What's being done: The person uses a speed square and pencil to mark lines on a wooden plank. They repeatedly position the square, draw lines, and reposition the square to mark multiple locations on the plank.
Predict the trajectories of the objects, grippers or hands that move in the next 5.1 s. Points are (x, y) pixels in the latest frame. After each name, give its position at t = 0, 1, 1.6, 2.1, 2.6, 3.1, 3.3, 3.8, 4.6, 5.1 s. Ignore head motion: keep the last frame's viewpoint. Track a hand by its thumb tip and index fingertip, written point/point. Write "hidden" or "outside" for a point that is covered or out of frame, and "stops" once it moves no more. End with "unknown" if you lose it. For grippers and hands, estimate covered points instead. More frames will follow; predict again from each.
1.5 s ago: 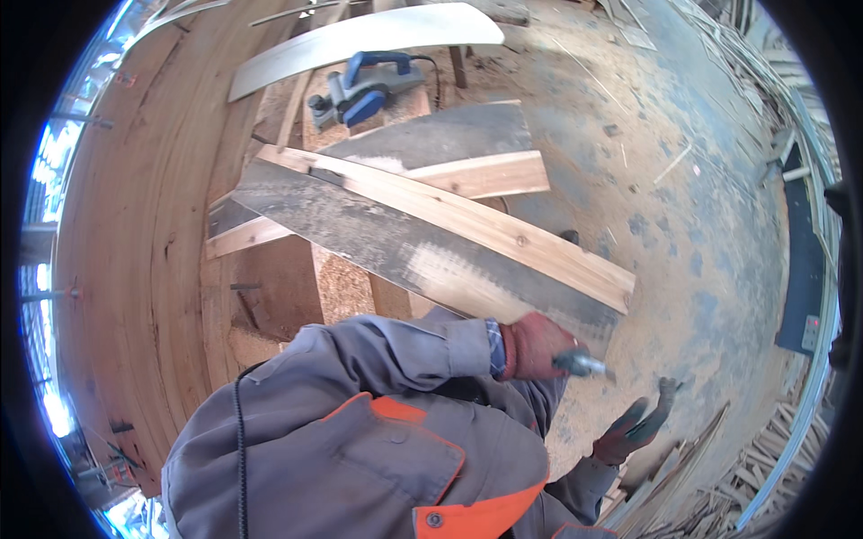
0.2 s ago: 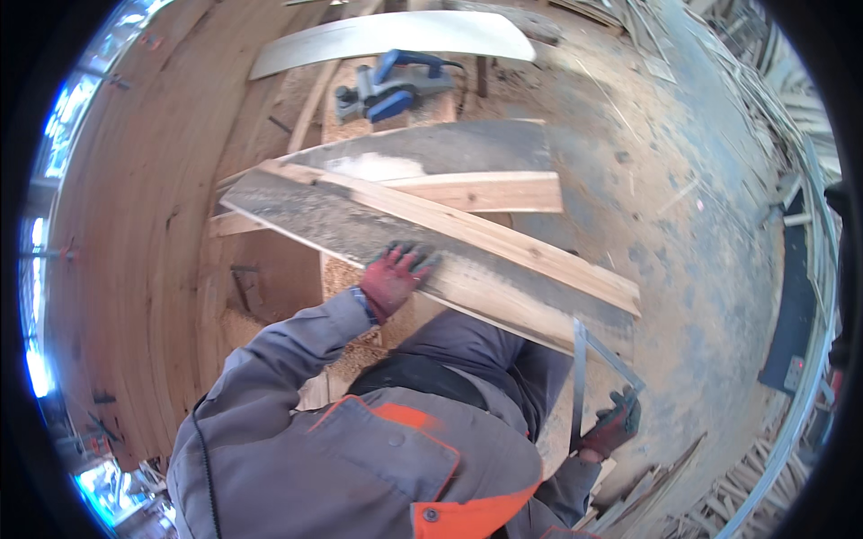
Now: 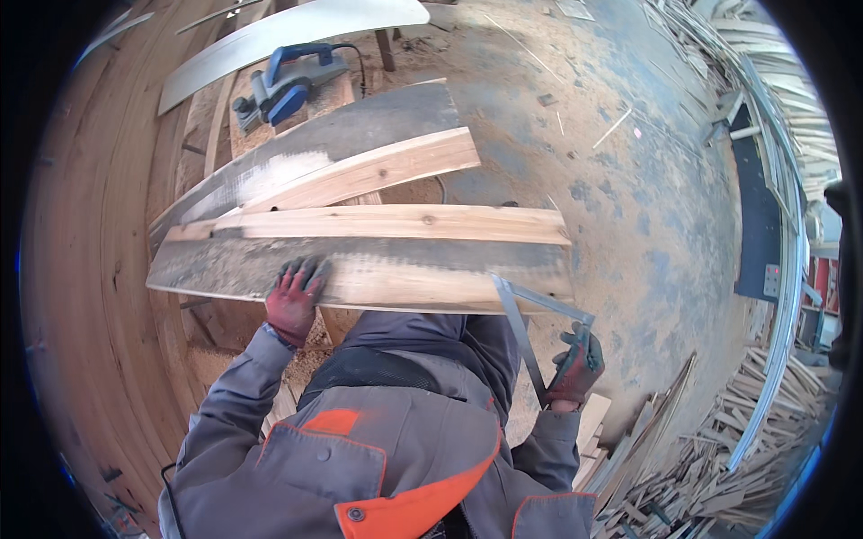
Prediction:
grey and pale wooden plank: (361, 259) (322, 267) (296, 284) (288, 289) (298, 261) (296, 191) stops
metal speed square: (542, 333) (535, 322) (538, 318) (536, 319) (540, 321) (522, 325) stops
left hand: (311, 294)/(322, 273) (324, 334)/(323, 298) (327, 321)/(337, 288) (331, 322)/(339, 289) (293, 288)/(294, 257) (265, 176)/(255, 154) (266, 170)/(260, 150) stops
right hand: (582, 336)/(578, 327) (575, 324)/(567, 321) (575, 328)/(573, 316) (567, 334)/(575, 312) (576, 326)/(568, 319) (551, 327)/(540, 322) stops

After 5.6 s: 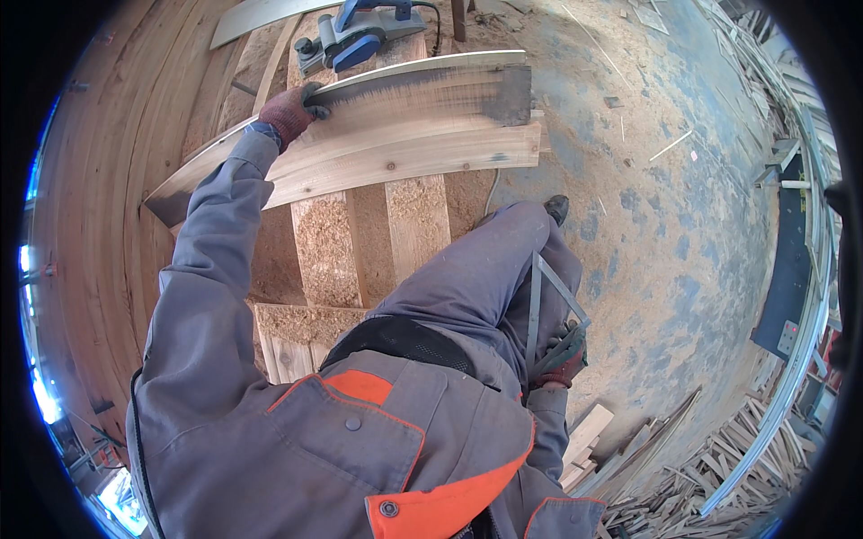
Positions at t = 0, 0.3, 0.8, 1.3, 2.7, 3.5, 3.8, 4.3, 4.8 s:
grey and pale wooden plank: (352, 139) (352, 139) (353, 139) (352, 139) (362, 239) (329, 247) (338, 247) (342, 239) (361, 245)
left hand: (327, 111)/(318, 92) (327, 111)/(318, 90) (326, 111)/(319, 90) (324, 111)/(319, 90) (375, 171)/(360, 177) (398, 200)/(388, 179) (472, 298)/(479, 271) (423, 223)/(413, 183) (369, 152)/(379, 130)

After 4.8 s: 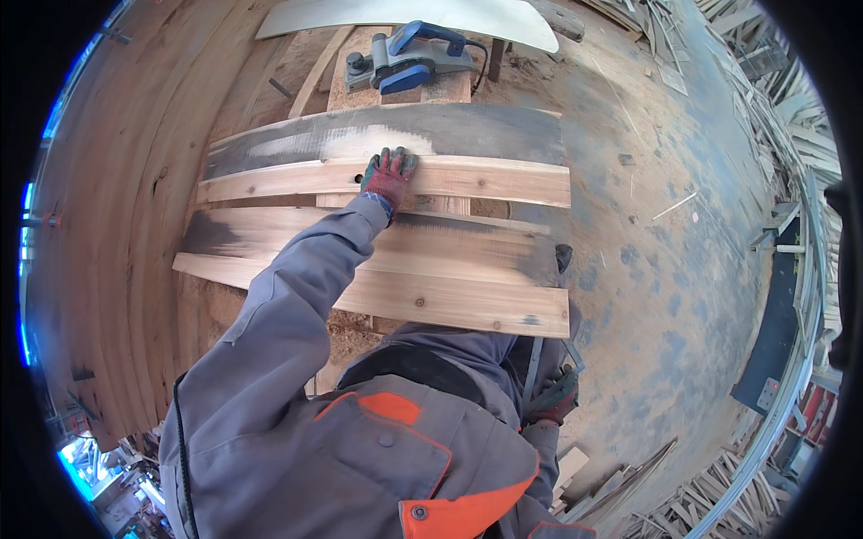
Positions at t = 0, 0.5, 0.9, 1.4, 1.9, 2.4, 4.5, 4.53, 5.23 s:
grey and pale wooden plank with knot hole: (387, 154) (394, 145) (406, 116) (392, 105) (389, 107) (389, 187) (418, 195) (420, 195) (437, 203)
metal speed square: (550, 364) (549, 365) (548, 369) (549, 366) (551, 362) (549, 365) (596, 379) (598, 380) (589, 322)
left hand: (400, 180)/(413, 160) (390, 179)/(409, 148) (370, 108)/(380, 88) (387, 83)/(389, 56) (384, 89)/(386, 71) (361, 218)/(375, 189) (360, 210)/(371, 183) (363, 211)/(374, 184) (416, 210)/(427, 174)
right hand: (576, 374)/(565, 365) (571, 375)/(564, 366) (574, 376)/(562, 366) (567, 371)/(563, 365) (575, 372)/(564, 366) (572, 374)/(563, 366) (615, 392)/(613, 383) (620, 393)/(619, 383) (602, 327)/(613, 314)

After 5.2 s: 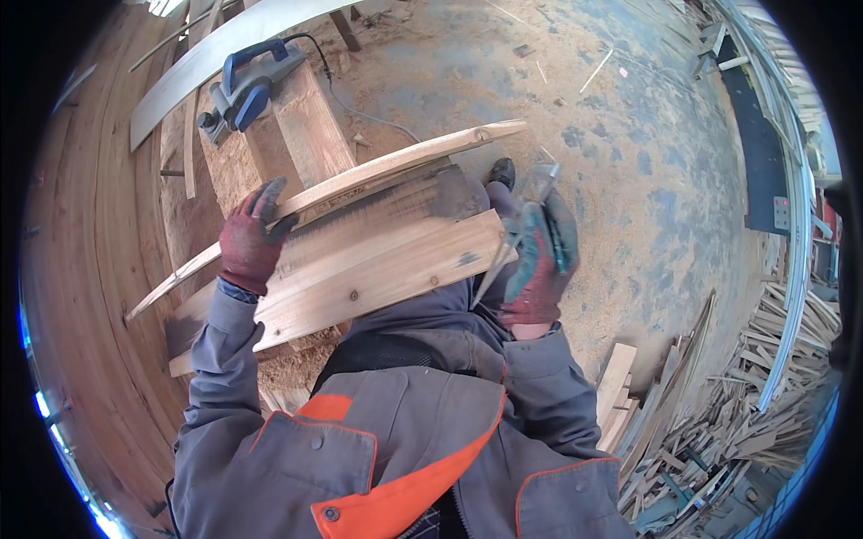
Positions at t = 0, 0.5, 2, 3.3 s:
grey and pale wooden plank with knot hole: (317, 198) (303, 204) (388, 164) (392, 135)
metal speed square: (519, 229) (545, 192) (464, 215) (459, 183)
teal pencil: (556, 243) (621, 272) (552, 180) (544, 149)
left hand: (297, 217)/(286, 181) (396, 186)/(362, 123) (392, 228)/(394, 185) (392, 192)/(385, 153)
right hand: (534, 227)/(544, 206) (592, 249)/(601, 223) (527, 180)/(540, 162) (530, 151)/(538, 138)

